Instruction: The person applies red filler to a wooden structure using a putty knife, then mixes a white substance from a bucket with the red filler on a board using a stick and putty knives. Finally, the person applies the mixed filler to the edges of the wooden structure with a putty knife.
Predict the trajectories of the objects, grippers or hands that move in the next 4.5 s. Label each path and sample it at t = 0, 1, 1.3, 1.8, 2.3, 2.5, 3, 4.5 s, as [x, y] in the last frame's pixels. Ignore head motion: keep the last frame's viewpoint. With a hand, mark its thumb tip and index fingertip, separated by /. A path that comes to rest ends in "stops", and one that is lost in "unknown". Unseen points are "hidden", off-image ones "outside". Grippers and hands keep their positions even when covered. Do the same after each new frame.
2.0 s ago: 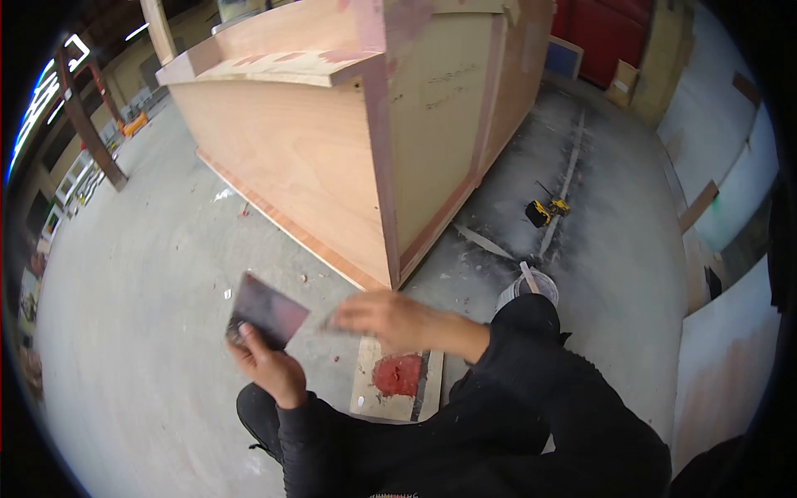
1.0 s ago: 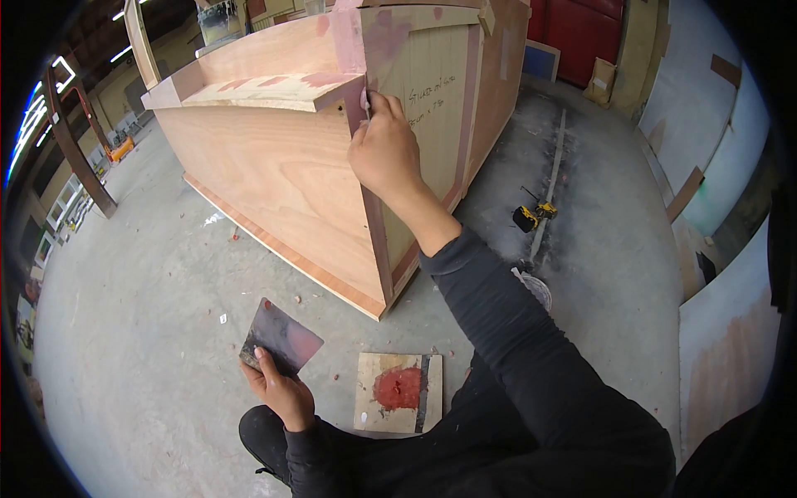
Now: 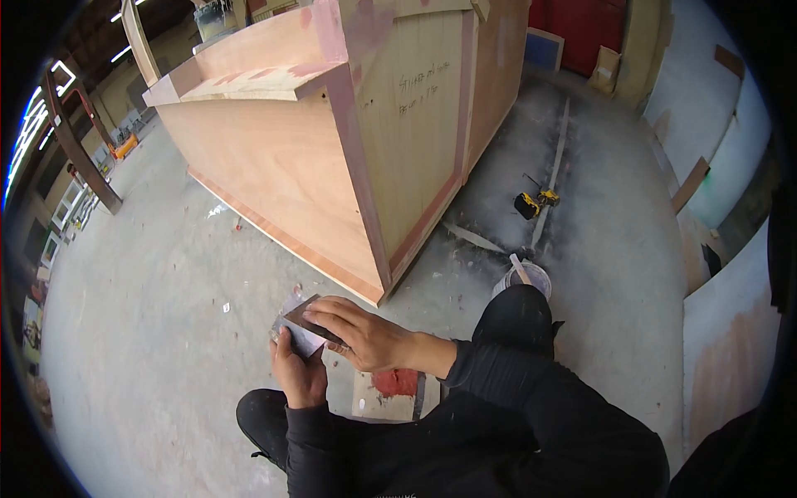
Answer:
wide metal scraper blade with pink filler: [299, 329] [261, 324] [279, 325] [279, 328] [289, 323] [307, 322] [323, 315] [311, 318]
small dark putty scraper: [313, 319] [357, 249] [361, 134] [358, 123] [361, 156] [368, 190] [359, 305] [364, 194]
left hand: [282, 330]/[285, 318] [237, 339]/[239, 328] [255, 336]/[257, 327] [256, 337]/[257, 328] [263, 330]/[266, 321] [285, 325]/[287, 314] [306, 320]/[309, 308] [289, 322]/[291, 308]
right hand: [330, 345]/[310, 313] [387, 264]/[351, 259] [380, 155]/[359, 129] [373, 146]/[354, 118] [377, 177]/[357, 154] [388, 207]/[365, 190] [379, 322]/[353, 309] [379, 210]/[361, 187]

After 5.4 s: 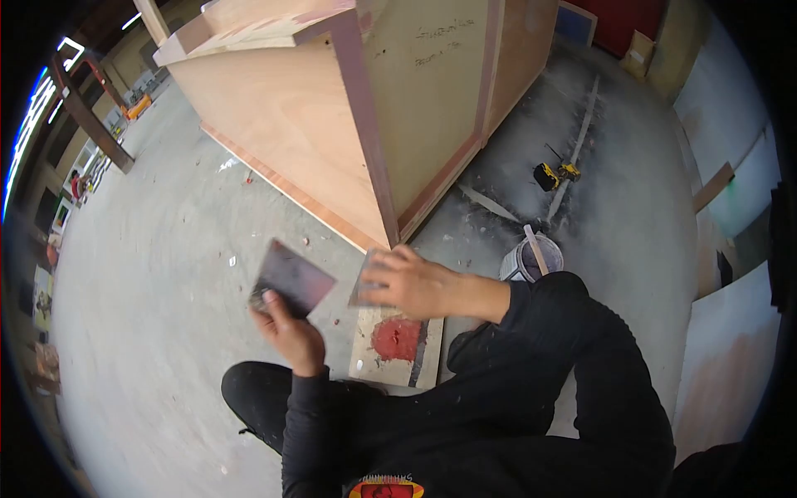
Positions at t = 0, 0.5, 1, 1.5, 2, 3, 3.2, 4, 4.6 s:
wide metal scraper blade with pink filler: [291, 280] [299, 281] [309, 274] [308, 275] [313, 277] [310, 278] [311, 278] [318, 274] [287, 279]
small dark putty scraper: [369, 280] [380, 122] [383, 120] [382, 155] [377, 160] [383, 164] [388, 188] [381, 247] [398, 181]
left hand: [266, 294]/[267, 283] [274, 287]/[274, 278] [285, 281]/[287, 273] [285, 281]/[286, 273] [289, 282]/[290, 273] [288, 283]/[289, 274] [289, 283]/[289, 274] [295, 279]/[298, 270] [266, 288]/[268, 279]
right hand: [392, 288]/[362, 289] [395, 147]/[370, 129] [400, 143]/[378, 120] [396, 175]/[376, 157] [380, 181]/[373, 157] [401, 184]/[378, 165] [403, 204]/[383, 188] [407, 267]/[375, 256] [405, 207]/[386, 192]

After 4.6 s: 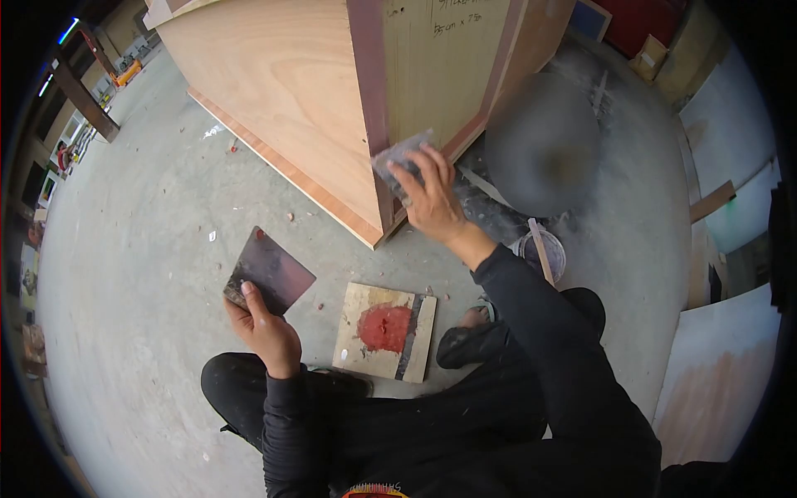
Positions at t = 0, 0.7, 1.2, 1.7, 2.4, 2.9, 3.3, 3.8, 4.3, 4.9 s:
wide metal scraper blade with pink filler: [268, 274] [291, 268] [291, 268] [297, 269] [296, 273] [298, 272] [299, 273] [308, 274] [302, 273] [302, 268]
small dark putty scraper: [403, 161] [391, 128] [391, 150] [395, 195] [377, 201] [388, 129] [391, 169] [388, 210] [336, 265] [344, 267]
left hand: [243, 284]/[246, 273] [265, 275]/[268, 266] [265, 275]/[269, 266] [273, 275]/[275, 263] [271, 278]/[273, 266] [273, 278]/[276, 268] [275, 280]/[277, 269] [286, 274]/[289, 264] [287, 275]/[288, 261] [292, 272]/[292, 263]
right hand: [410, 192]/[389, 173] [404, 158]/[384, 129] [407, 175]/[383, 152] [409, 214]/[390, 198] [380, 220]/[368, 205] [407, 154]/[383, 128] [404, 190]/[384, 172] [409, 222]/[390, 209] [366, 281]/[329, 273] [372, 284]/[342, 279]

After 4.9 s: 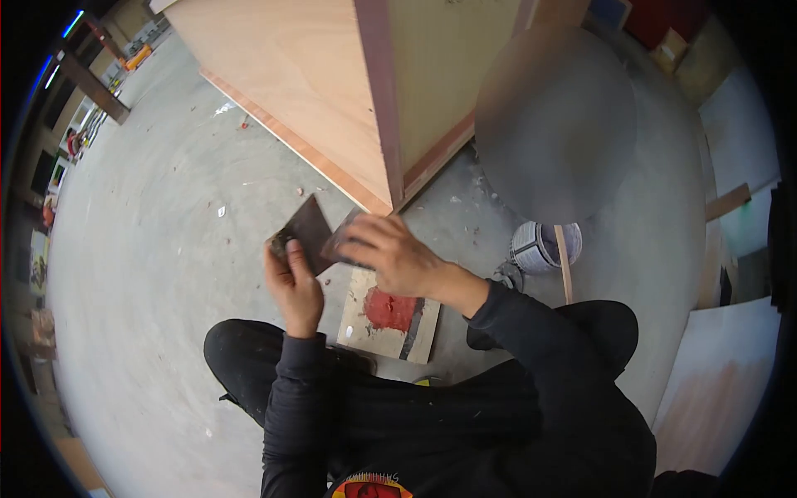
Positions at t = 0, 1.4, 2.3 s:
wide metal scraper blade with pink filler: [303, 238] [296, 246] [320, 251]
small dark putty scraper: [346, 238] [401, 136] [355, 224]
left hand: [292, 242]/[293, 233] [274, 249]/[277, 243] [299, 249]/[304, 240]
right hand: [375, 257]/[344, 250] [412, 165]/[395, 139] [369, 253]/[354, 227]

